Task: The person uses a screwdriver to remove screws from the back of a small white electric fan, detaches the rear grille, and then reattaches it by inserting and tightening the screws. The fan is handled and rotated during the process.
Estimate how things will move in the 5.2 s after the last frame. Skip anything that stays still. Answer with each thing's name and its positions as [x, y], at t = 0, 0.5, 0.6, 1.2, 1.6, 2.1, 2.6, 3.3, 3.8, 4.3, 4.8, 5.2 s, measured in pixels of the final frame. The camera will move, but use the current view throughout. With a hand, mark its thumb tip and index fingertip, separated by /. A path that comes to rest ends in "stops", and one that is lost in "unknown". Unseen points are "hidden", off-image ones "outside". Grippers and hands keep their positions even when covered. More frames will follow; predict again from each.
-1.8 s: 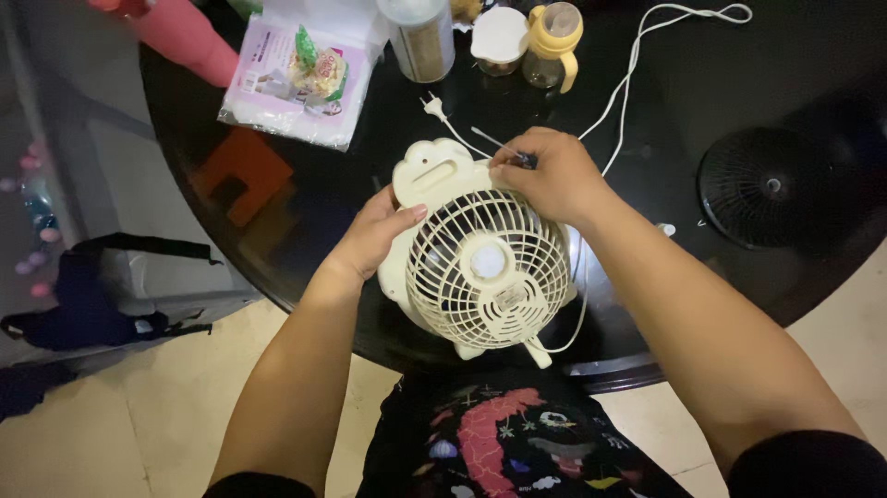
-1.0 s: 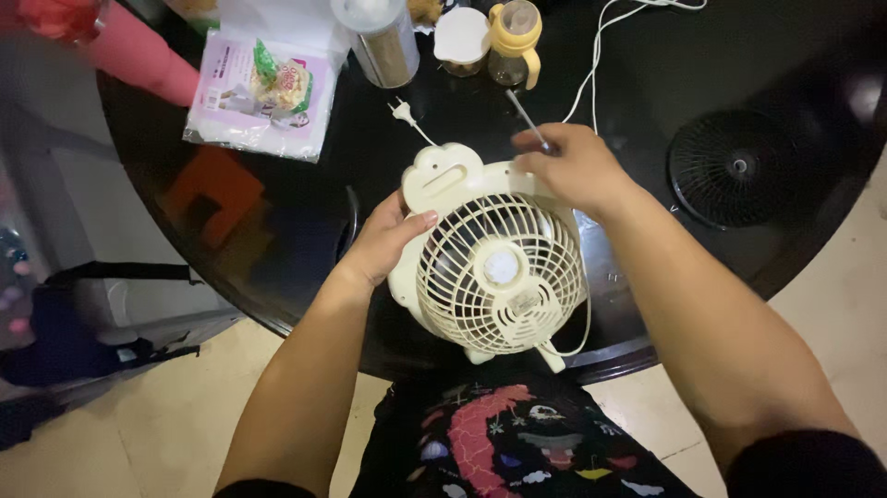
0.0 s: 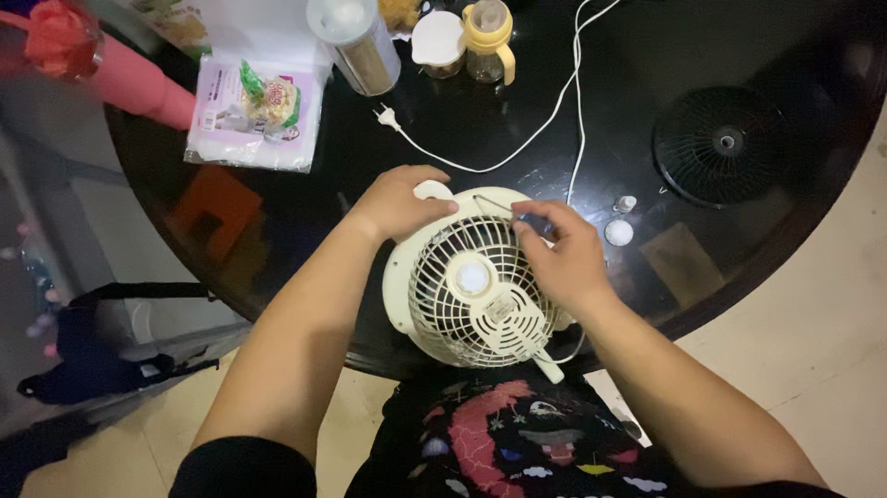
white dog-shaped electric fan: [471, 281] [477, 258] [479, 252] [479, 243] [480, 243] [478, 244] [476, 245] [475, 245] [474, 247] [475, 248] [478, 245] [481, 243]
small blue-handled screwdriver: [516, 214] [513, 176] [515, 170] [518, 154] [516, 155] [499, 159] [490, 158] [482, 161] [482, 165] [480, 161] stops
left hand: [452, 209]/[442, 179] [454, 186]/[447, 161] [455, 181]/[447, 156] [458, 170]/[451, 142] [459, 170]/[451, 142] [459, 171]/[450, 143] [454, 173]/[447, 144] [452, 173]/[442, 145] stops
right hand: [518, 225]/[517, 209] [517, 184]/[518, 164] [518, 180]/[522, 160] [519, 167]/[525, 148] [515, 167]/[519, 147] [513, 170]/[509, 162] [497, 172]/[511, 169] [498, 175]/[506, 168] [490, 178]/[511, 175] [490, 167]/[519, 162] stops

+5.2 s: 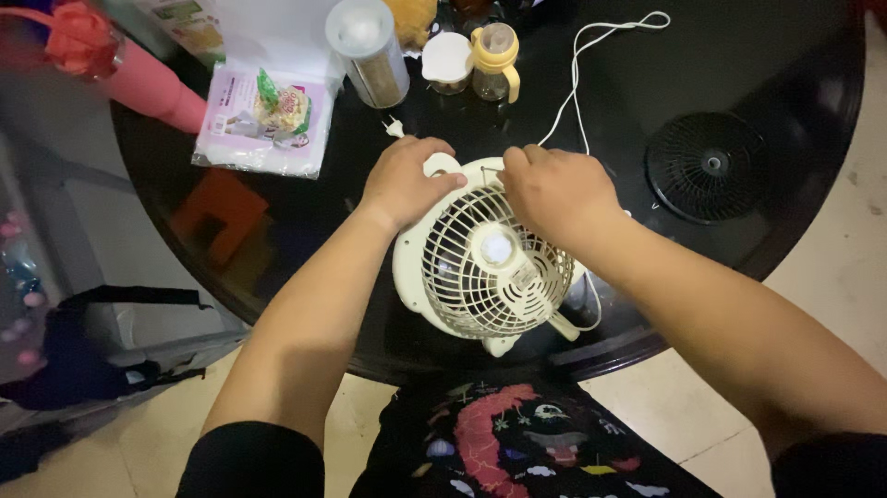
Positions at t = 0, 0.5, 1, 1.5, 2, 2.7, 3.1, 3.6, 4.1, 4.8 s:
small blue-handled screwdriver: [495, 169] [493, 165] [493, 166] [491, 164] [480, 181] [483, 172] [487, 171] [488, 172] [482, 176] [507, 171]
left hand: [460, 185]/[447, 160] [461, 182]/[447, 156] [462, 182]/[446, 156] [460, 178]/[444, 155] [451, 201]/[443, 158] [449, 197]/[453, 182] [444, 202]/[450, 189] stops
right hand: [502, 178]/[524, 175] [496, 173]/[517, 174] [507, 172]/[526, 179] [500, 177]/[518, 175] [505, 195]/[505, 181] [507, 199]/[506, 184] [507, 169]/[523, 156] [520, 190]/[521, 178] [496, 180]/[508, 185] [506, 178]/[506, 158]

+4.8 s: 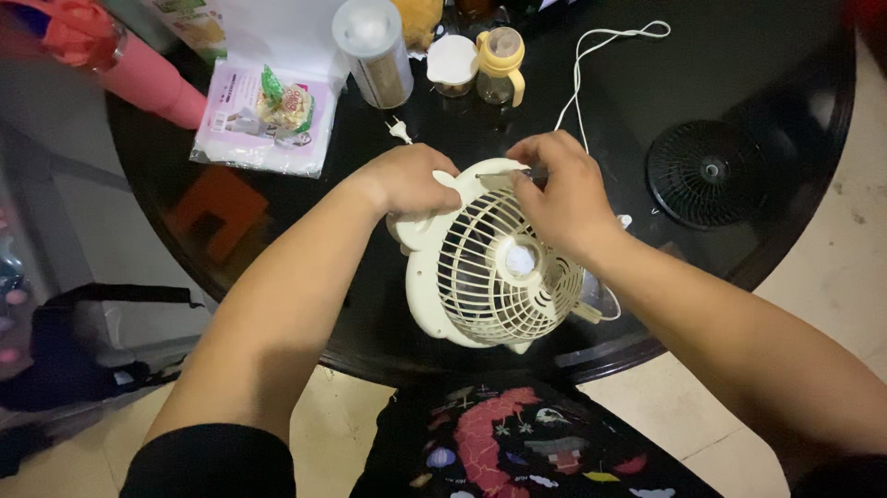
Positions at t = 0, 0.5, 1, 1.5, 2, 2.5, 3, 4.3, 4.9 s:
white dog-shaped electric fan: [489, 255] [478, 218] [469, 192] [479, 193] [486, 205] [483, 203] [489, 206] [489, 266] [483, 281]
small blue-handled screwdriver: [516, 172] [513, 153] [545, 139] [567, 151] [568, 167] [563, 145] [554, 151] [508, 180] [491, 197]
left hand: [452, 206]/[455, 188] [452, 167]/[452, 141] [472, 135]/[470, 114] [491, 142]/[490, 112] [495, 156]/[487, 135] [490, 152]/[484, 135] [490, 158]/[490, 140] [463, 213]/[467, 191] [457, 223]/[465, 204]
right hand: [515, 179]/[516, 159] [523, 167]/[542, 162] [557, 146]/[550, 164] [558, 169]/[575, 170] [561, 158]/[556, 173] [553, 175]/[569, 176] [557, 157]/[559, 165] [537, 201]/[524, 181] [507, 221]/[514, 209]

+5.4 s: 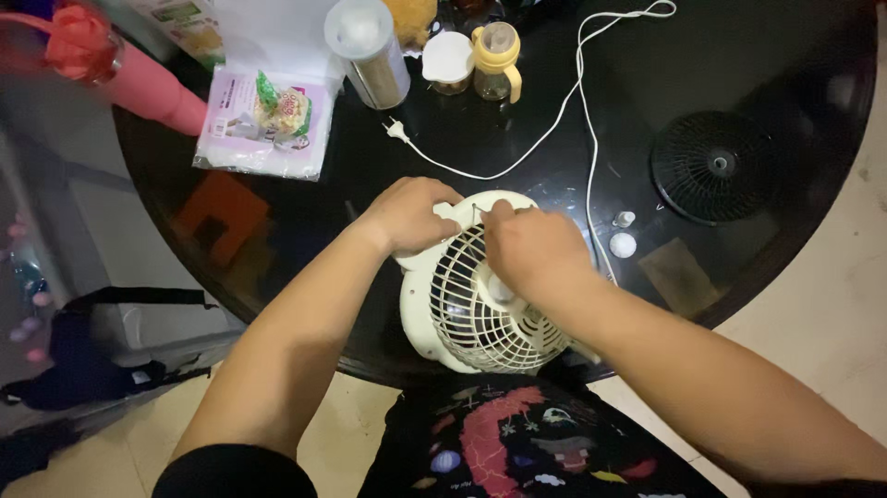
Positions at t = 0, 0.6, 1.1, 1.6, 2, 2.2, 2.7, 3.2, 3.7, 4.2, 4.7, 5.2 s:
white dog-shaped electric fan: [485, 285] [446, 233] [487, 216] [488, 207] [497, 168] [486, 162] [497, 165] [488, 177] [488, 277] stops
small blue-handled screwdriver: [482, 210] [647, 223] [561, 254] [606, 227] [615, 142] [616, 143] [580, 261] [570, 263] hidden hidden hidden hidden
curved black plastic trim piece: hidden hidden hidden [328, 257] [324, 268] [288, 278] [378, 225] [383, 204] [414, 239] [520, 236] [558, 209] [565, 208]
left hand: [453, 230]/[462, 208] [408, 188]/[410, 148] [455, 152]/[448, 142] [356, 267]/[315, 246] [321, 283]/[313, 280] [290, 288]/[285, 282] [355, 254]/[367, 245] [360, 185]/[377, 178] [404, 259]/[387, 242] [474, 251]/[466, 213] [480, 208]/[463, 172] [478, 212]/[461, 177]
right hand: [486, 221]/[503, 222] [667, 231]/[646, 247] [511, 311]/[558, 233] [553, 248]/[598, 217] [576, 176]/[609, 159] [592, 170]/[614, 153] [585, 277]/[599, 275] [578, 148]/[575, 146] [553, 210]/[570, 207] [556, 248]/[556, 235] [572, 205]/[567, 202] [573, 207]/[570, 207]

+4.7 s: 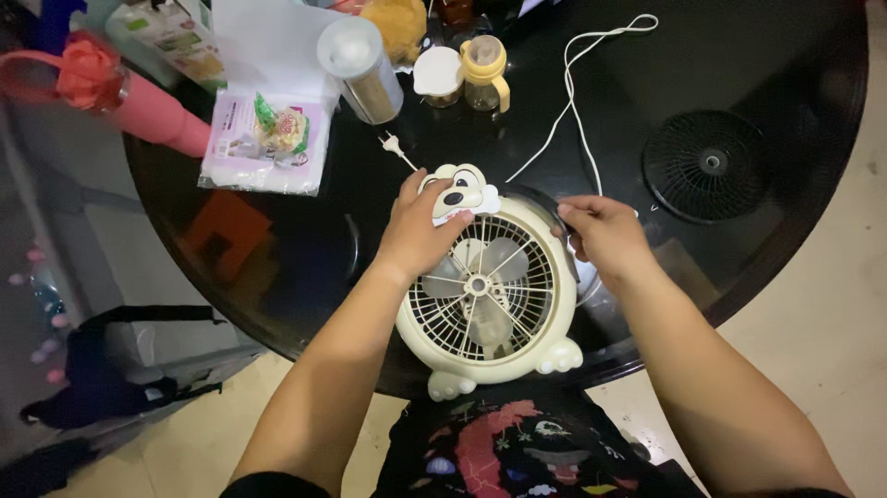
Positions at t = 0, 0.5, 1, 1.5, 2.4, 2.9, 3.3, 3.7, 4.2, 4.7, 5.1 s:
curved black plastic trim piece: [549, 214] [556, 213] [570, 213] [557, 219] [539, 195] [535, 205] [531, 209] [542, 213] [582, 193] [555, 204] [570, 200]
left hand: [469, 216]/[452, 181] [467, 221]/[451, 186] [500, 237]/[490, 182] [542, 249]/[543, 226] [412, 260]/[390, 238] [413, 258]/[391, 236] [410, 257]/[388, 235] [410, 257]/[388, 235] [426, 255]/[393, 211] [511, 199]/[510, 195] [528, 182]/[523, 186]
right hand: [563, 210]/[558, 207] [564, 212]/[562, 211] [592, 231]/[586, 215] [550, 229]/[546, 197] [540, 188]/[537, 182] [541, 214]/[535, 200] [537, 223]/[531, 204] [542, 228]/[536, 197] [605, 177]/[606, 171] [604, 213]/[588, 197] [622, 198]/[605, 210]

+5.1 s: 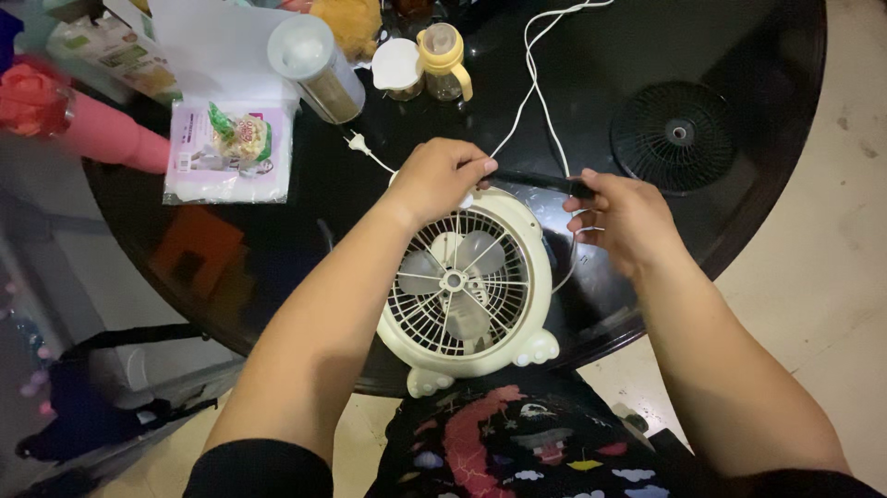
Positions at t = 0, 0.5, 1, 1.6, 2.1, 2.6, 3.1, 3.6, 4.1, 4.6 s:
white dog-shaped electric fan: [456, 279] [456, 279] [456, 279] [456, 279] [456, 279] [456, 279] [456, 279] [456, 279] [452, 271] [445, 209]
curved black plastic trim piece: [538, 180] [526, 177] [510, 191] [511, 195] [512, 196] [514, 197] [514, 198] [509, 201] [494, 191] [489, 182]
left hand: [493, 166]/[490, 170] [486, 159]/[484, 162] [476, 175]/[476, 174] [479, 177]/[473, 177] [477, 178]/[477, 180] [483, 183]/[475, 186] [480, 179]/[478, 180] [477, 189]/[477, 186] [436, 158]/[428, 134] [445, 173]/[418, 104]
right hand: [589, 173]/[575, 187] [564, 190]/[554, 194] [537, 219]/[540, 208] [538, 224]/[542, 213] [537, 227]/[539, 218] [539, 220]/[536, 214] [547, 236]/[545, 220] [533, 216]/[531, 210] [516, 212]/[508, 212] [517, 211]/[514, 176]

